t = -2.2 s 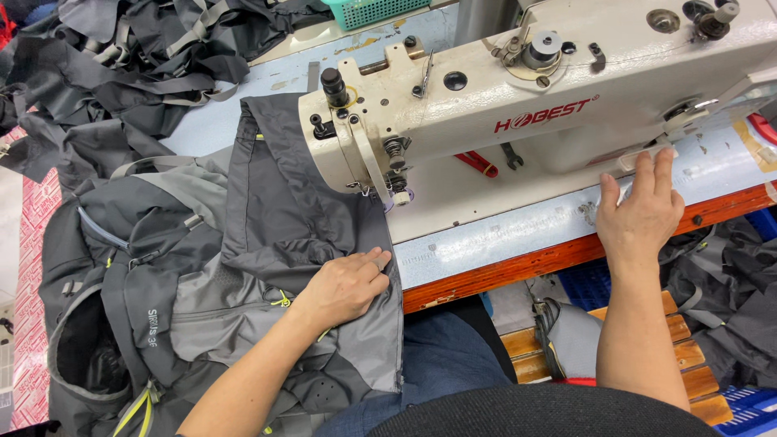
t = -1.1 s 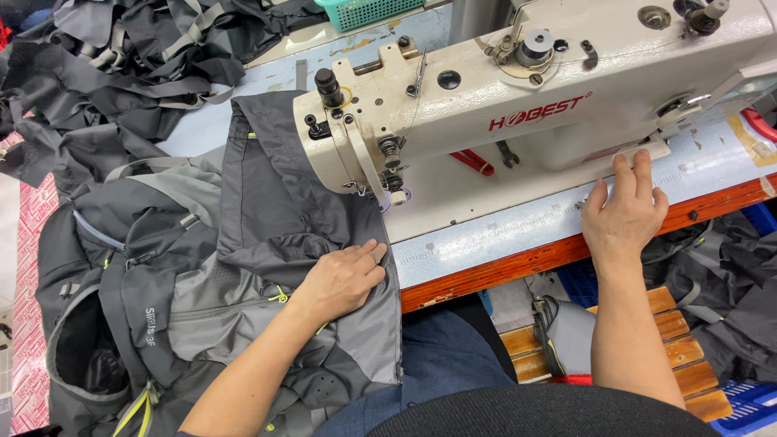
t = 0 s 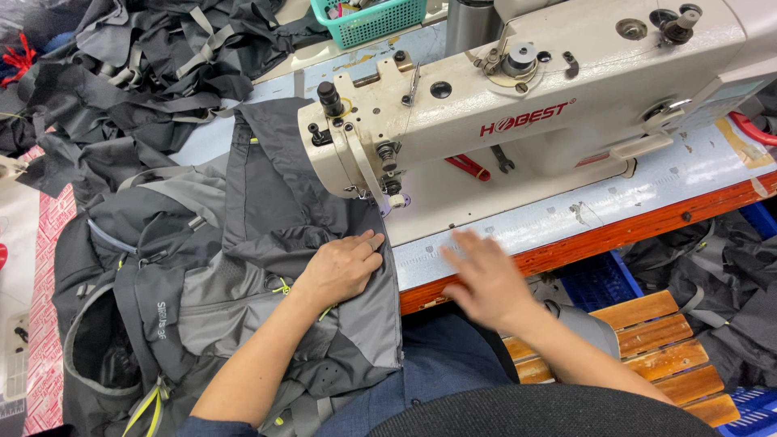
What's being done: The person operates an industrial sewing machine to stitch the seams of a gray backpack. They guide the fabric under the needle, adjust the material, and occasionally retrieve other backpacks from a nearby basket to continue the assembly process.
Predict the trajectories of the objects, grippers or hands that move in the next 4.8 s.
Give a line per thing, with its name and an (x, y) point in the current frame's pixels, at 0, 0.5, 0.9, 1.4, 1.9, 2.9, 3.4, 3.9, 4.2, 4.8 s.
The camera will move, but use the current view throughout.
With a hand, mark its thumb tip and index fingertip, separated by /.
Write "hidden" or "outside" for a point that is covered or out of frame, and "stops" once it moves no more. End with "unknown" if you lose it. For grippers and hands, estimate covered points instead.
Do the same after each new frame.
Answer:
gray backpack: (227, 279) (233, 280) (252, 273) (245, 265) hidden hidden hidden hidden hidden hidden
bundle of dark gray fabric panels with neon pulls: (716, 291) (716, 291) (716, 291) (716, 291) (716, 291) (713, 301) (690, 302) (741, 314) outside outside
light gray fabric stack tied with red band: (585, 334) (585, 334) (585, 334) (585, 334) (616, 378) (566, 357) stops
left hand: (376, 258)/(375, 259) (254, 241)/(260, 245) (299, 253)/(292, 222) (282, 202)/(271, 183) (473, 291)/(487, 261) (540, 242)/(579, 213) unknown
right hand: (453, 273)/(452, 240) (394, 329)/(364, 318) (424, 322)/(398, 323) (438, 325)/(417, 324) (589, 316)/(584, 314) outside (717, 344)/(728, 353) (750, 340)/(756, 349) outside unknown

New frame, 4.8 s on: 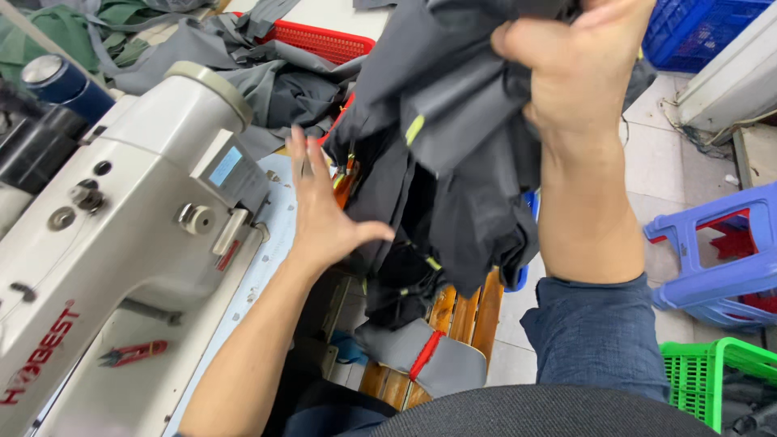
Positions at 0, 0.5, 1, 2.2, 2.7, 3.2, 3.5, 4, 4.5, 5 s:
bundle of dark gray fabric panels with neon pulls: (461, 146) (326, 249) outside outside outside outside stops
left hand: (385, 241)/(323, 150) (14, 341)/outside outside outside outside outside outside outside outside outside
right hand: (494, 36)/(576, 22) outside unknown

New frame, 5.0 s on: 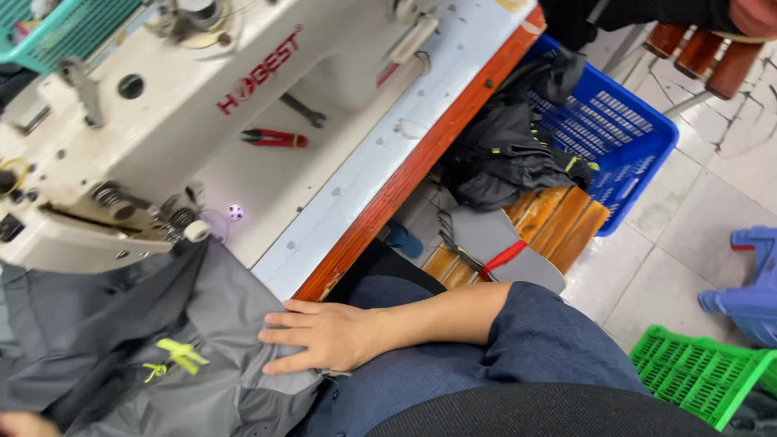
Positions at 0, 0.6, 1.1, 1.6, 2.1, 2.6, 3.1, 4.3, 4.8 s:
gray backpack: (134, 352) (141, 375) (103, 404) (105, 407) (112, 412) (111, 411) (108, 402) (124, 382) (91, 367)
left hand: (90, 381)/(68, 340) (81, 371)/(53, 338) (208, 364)/(202, 349) (262, 331)/(265, 333) (293, 325)/(282, 330) (289, 326)/(277, 329) (270, 305)/(262, 307) outside outside
right hand: (305, 347)/(268, 365) (309, 361)/(277, 364) (311, 358)/(294, 356) (310, 357)/(297, 352) (313, 355)/(300, 350) (309, 344)/(302, 343) (295, 322)/(284, 326) (321, 344)/(269, 356) (328, 329)/(269, 361)

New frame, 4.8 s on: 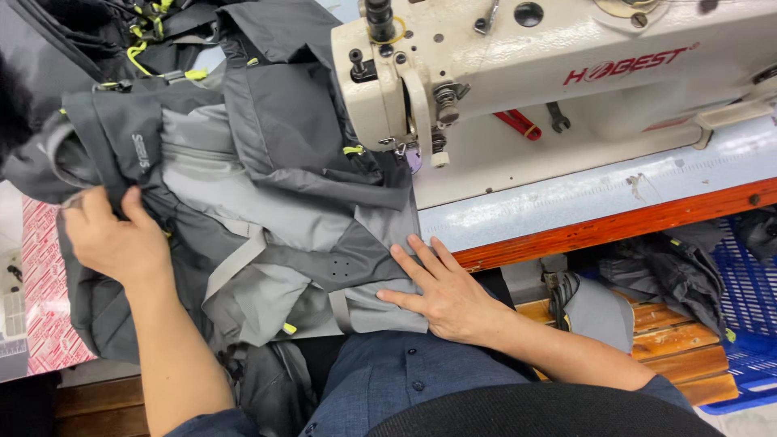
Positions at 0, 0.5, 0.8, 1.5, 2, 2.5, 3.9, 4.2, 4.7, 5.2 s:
gray backpack: (231, 188) (238, 212) (240, 216) (233, 215) (238, 211) (242, 211) (238, 171) (233, 172) stops
left hand: (127, 192)/(101, 196) (269, 198)/(272, 192) (275, 261)/(270, 185) (379, 263)/(387, 252) (396, 263)/(403, 260) (413, 266)/(420, 259) (391, 204)/(395, 191) (395, 209)/(397, 197) (405, 220)/(407, 219) (410, 205)/(402, 204)
right hand: (430, 299)/(379, 290) (422, 295)/(381, 289) (422, 293)/(384, 289) (412, 296)/(387, 285) (415, 312)/(401, 296) (417, 317)/(406, 302) (415, 253)/(384, 241) (415, 279)/(390, 262) (422, 287)/(395, 270) (709, 127)/(719, 100)

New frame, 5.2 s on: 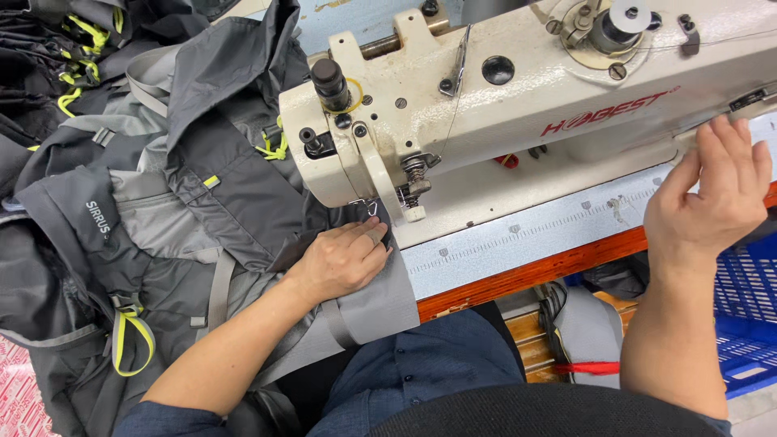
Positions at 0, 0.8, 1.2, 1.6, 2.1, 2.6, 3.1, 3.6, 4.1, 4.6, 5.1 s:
left hand: (385, 248)/(377, 246) (388, 263)/(378, 259) (385, 252)/(378, 248) (385, 261)/(373, 261) (324, 238)/(328, 222) (383, 253)/(384, 245) (378, 248)/(383, 245) (370, 242)/(376, 241) (375, 252)/(377, 252) (370, 248)/(373, 239) (246, 252)/(260, 233)
right hand: (683, 155)/(692, 130) (651, 175)/(660, 153) (656, 177)/(665, 154) (643, 194)/(655, 158) (410, 314)/(378, 298) (406, 326)/(390, 314) (586, 200)/(572, 177) (647, 161)/(659, 149) (644, 163)/(671, 148) (630, 173)/(670, 147) (412, 306)/(373, 297)

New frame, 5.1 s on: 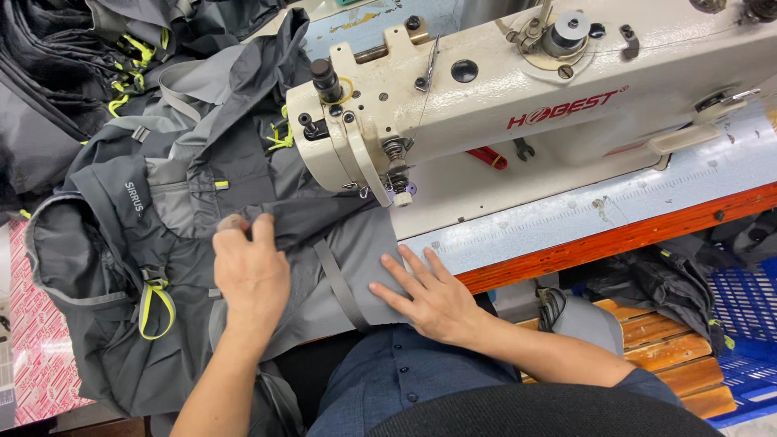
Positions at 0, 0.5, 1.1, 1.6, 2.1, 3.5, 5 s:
gray backpack: (204, 225) (206, 225) (210, 227) (210, 227) (208, 229) (202, 209) (195, 186)
left hand: (258, 235)/(271, 219) (300, 237)/(295, 234) (392, 290)/(367, 296) (381, 284)/(376, 285) (395, 293)/(377, 299) (376, 219)/(375, 210) (119, 254)/(90, 255)
right hand: (409, 296)/(370, 283) (385, 315)/(374, 302) (383, 314)/(379, 305) (398, 303)/(383, 299) (400, 300)/(393, 302) (384, 283)/(380, 284) (393, 288)/(388, 288)

